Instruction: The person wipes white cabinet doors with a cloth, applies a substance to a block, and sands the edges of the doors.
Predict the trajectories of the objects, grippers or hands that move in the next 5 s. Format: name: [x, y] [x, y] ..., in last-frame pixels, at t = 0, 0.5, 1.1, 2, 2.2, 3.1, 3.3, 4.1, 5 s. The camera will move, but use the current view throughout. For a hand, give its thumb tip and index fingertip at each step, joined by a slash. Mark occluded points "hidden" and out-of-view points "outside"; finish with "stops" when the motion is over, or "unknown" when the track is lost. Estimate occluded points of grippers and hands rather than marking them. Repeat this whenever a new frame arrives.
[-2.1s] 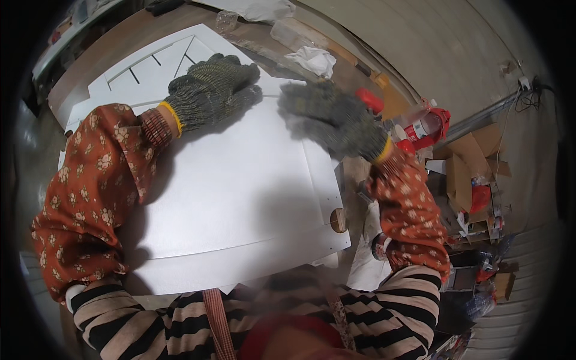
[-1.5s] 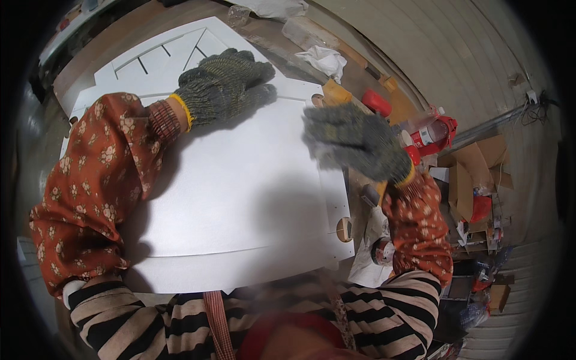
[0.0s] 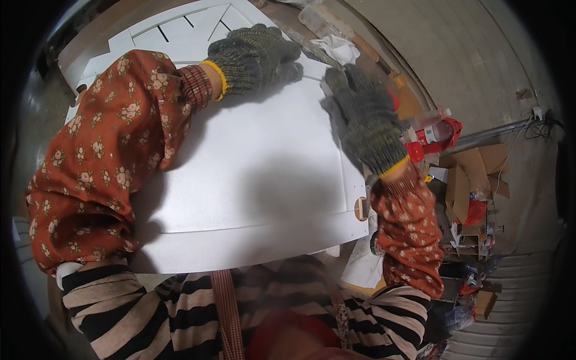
white cabinet door with round hinge holes: [225, 148] [232, 156] [240, 150] [247, 150] [235, 152] [236, 151] [245, 150] stops
gray sanding block: hidden hidden hidden [352, 165] [352, 196] [343, 80] [336, 79] [344, 85] [358, 153]
left hand: [298, 71]/[290, 50] [297, 72]/[288, 48] [301, 72]/[294, 51] [290, 67]/[292, 52] [285, 66]/[283, 51] [293, 71]/[290, 53] [292, 74]/[292, 54] [284, 75]/[295, 59] [290, 72]/[299, 52]
right hand: [334, 110]/[338, 90] [340, 131]/[342, 113] [339, 117]/[337, 97] [347, 188]/[348, 158] [347, 211]/[349, 183] [337, 91]/[333, 69] [329, 95]/[324, 68] [337, 97]/[329, 71] [345, 120]/[337, 101]

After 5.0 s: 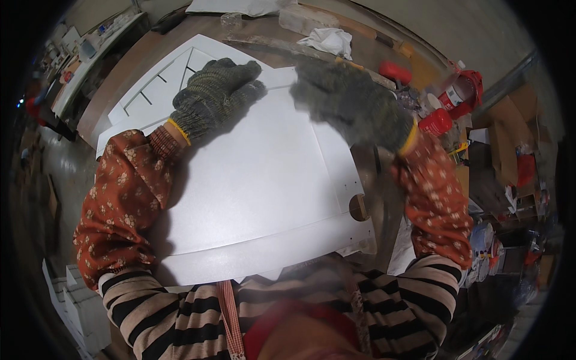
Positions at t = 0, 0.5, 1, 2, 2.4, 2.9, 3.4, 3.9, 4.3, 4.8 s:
white cabinet door with round hinge holes: [239, 175] [242, 171] [243, 173] [273, 185] [267, 206] [249, 181] [254, 179] [245, 182] [247, 176] [245, 182]
gray sanding block: [321, 142] [335, 177] [334, 158] [343, 72] [374, 112] [370, 138] [324, 95] [405, 150] stops
off-white wiping cloth: [350, 245] [350, 245] [350, 245] [350, 245] [350, 245] [350, 245] [350, 245] [318, 257] [410, 230] [406, 148]
left hand: [251, 90]/[253, 70] [257, 91]/[256, 73] [268, 97]/[271, 79] [298, 234]/[325, 223] [269, 263]/[289, 258] [210, 233]/[202, 223] [191, 219]/[192, 205] [187, 214]/[179, 188] [192, 221]/[176, 192] [195, 228]/[198, 213]
right hand: [318, 114]/[299, 100] [355, 195]/[343, 183] [348, 185]/[344, 164] [362, 103]/[359, 86] [388, 141]/[390, 126] [387, 171]/[386, 150] [344, 128]/[339, 103] [325, 230]/[327, 214] [356, 223]/[356, 210] [405, 125]/[406, 105]

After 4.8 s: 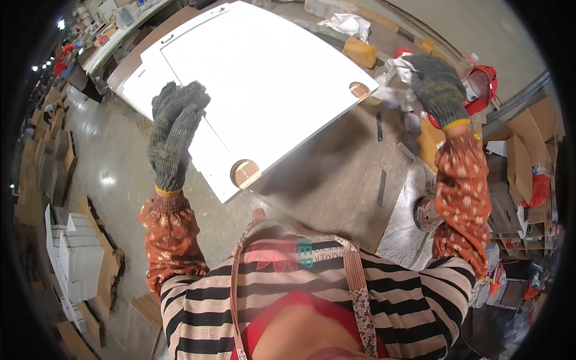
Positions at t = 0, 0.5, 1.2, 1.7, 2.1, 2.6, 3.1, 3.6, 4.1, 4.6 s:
white cabinet door with round hinge holes: [248, 81] [238, 84] [222, 89] [214, 86] [216, 87] [237, 83] [235, 85] [232, 81] [239, 78] [239, 78]
off-white wiping cloth: [398, 83] [351, 78] [359, 157] [278, 98] [381, 146] [331, 172] stops
left hand: [195, 114]/[202, 99] [177, 117]/[187, 105] [215, 140]/[200, 113] [211, 150]/[202, 123] [203, 152]/[200, 123] [182, 139]/[194, 114] [176, 129]/[180, 110] [169, 126]/[174, 109] [158, 184]/[160, 171] [199, 229]/[204, 221]
right hand: [401, 75]/[402, 58] [345, 95]/[335, 71] [386, 148]/[387, 133] [284, 121]/[273, 114] [384, 136]/[392, 126] [360, 188]/[365, 177] [392, 202]/[399, 195] [343, 177]/[355, 153] [439, 126]/[449, 139] [420, 110]/[425, 107]

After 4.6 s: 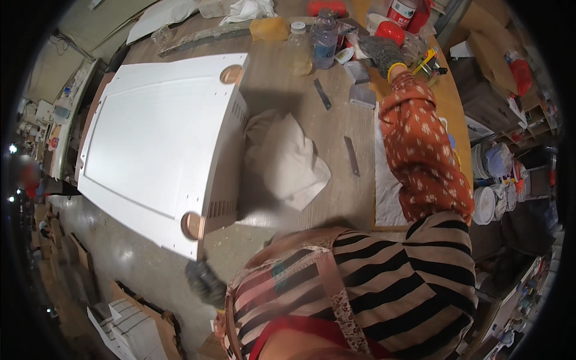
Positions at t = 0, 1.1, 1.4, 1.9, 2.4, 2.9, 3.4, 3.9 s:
yellow sponge block with white paste: hidden [354, 206] [360, 195] [352, 200] [383, 178] [379, 163] [381, 176] [386, 173]
large clear plastic bottle with blue cap and white handle: [424, 152] [424, 152] [426, 158] [446, 154] [445, 112] stops
metal scraper blade with paste streaks: hidden hidden hidden [416, 119] [416, 119] [420, 134] [424, 150] hidden
left hand: [200, 266]/[201, 258] [354, 219]/[345, 190] [362, 204]/[350, 174] [352, 206]/[340, 186] [387, 184]/[375, 166] [382, 166]/[370, 151] [385, 187]/[371, 164] [390, 186]/[378, 161]
right hand: [353, 52]/[358, 45] [368, 221]/[367, 189] [446, 180]/[450, 167] [474, 150]/[475, 129] [455, 96]/[456, 82] [404, 114]/[405, 107] [432, 147]/[429, 138] [420, 162]/[413, 152]

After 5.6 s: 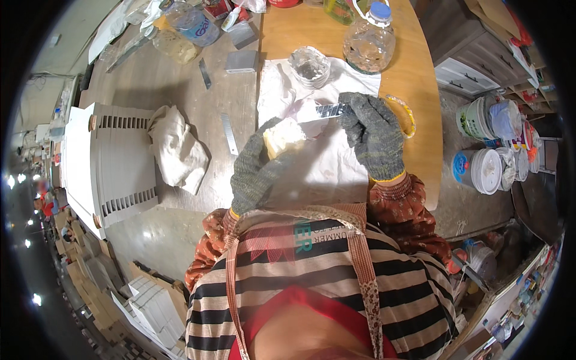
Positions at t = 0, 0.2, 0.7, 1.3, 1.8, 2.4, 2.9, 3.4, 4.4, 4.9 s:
yellow sponge block with white paste: [284, 139] [284, 142] [277, 140] [287, 143] [290, 148] [282, 142] [277, 138] stops
metal scraper blade with paste streaks: [324, 112] [316, 117] [300, 149] [320, 139] [316, 133] [323, 121] [314, 134] [294, 147] [308, 120] [304, 128]
left hand: [290, 157]/[275, 123] [289, 159]/[277, 125] [283, 157]/[273, 130] [294, 161]/[284, 123] [288, 165]/[276, 128] [282, 162]/[269, 129] [281, 152]/[267, 127] [277, 149]/[262, 126] [276, 156]/[262, 127] [278, 156]/[265, 127]
right hand: [355, 101]/[342, 102] [345, 111]/[338, 107] [333, 181]/[329, 162] [347, 153]/[343, 133] [347, 128]/[333, 126] [355, 122]/[347, 117] [334, 165]/[334, 133] [308, 192]/[300, 167] [344, 116]/[328, 115] [321, 148]/[318, 121]

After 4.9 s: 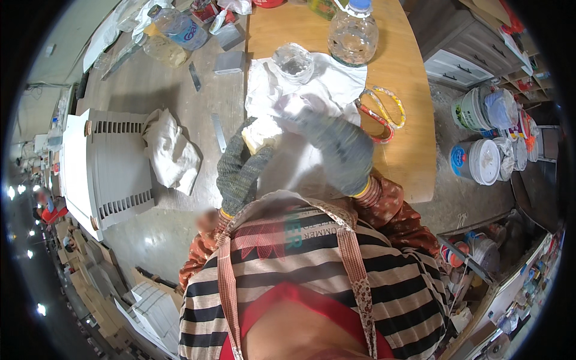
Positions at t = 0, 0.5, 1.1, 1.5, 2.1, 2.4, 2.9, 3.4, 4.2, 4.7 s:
yellow sponge block with white paste: [261, 134] [256, 133] [256, 139] [252, 136] [249, 135] [255, 139] [248, 135] [258, 142] [251, 134] [235, 142]
metal scraper blade with paste streaks: [288, 121] [286, 127] [292, 119] [267, 141] [262, 150] [282, 129] [263, 146] [294, 129] [306, 59] [306, 58]
left hand: [265, 151]/[253, 124] [260, 149]/[251, 124] [260, 155]/[253, 129] [257, 150]/[254, 129] [252, 152]/[243, 125] [259, 152]/[246, 126] [254, 148]/[245, 126] [263, 156]/[253, 127] [255, 149]/[247, 128] [238, 155]/[234, 134]
right hand: [306, 140]/[302, 113] [311, 140]/[302, 122] [329, 114]/[314, 111] [296, 181]/[278, 160] [293, 181]/[275, 162] [310, 122]/[297, 122] [289, 183]/[272, 157] [325, 115]/[310, 119] [326, 64]/[319, 53] [343, 7]/outside

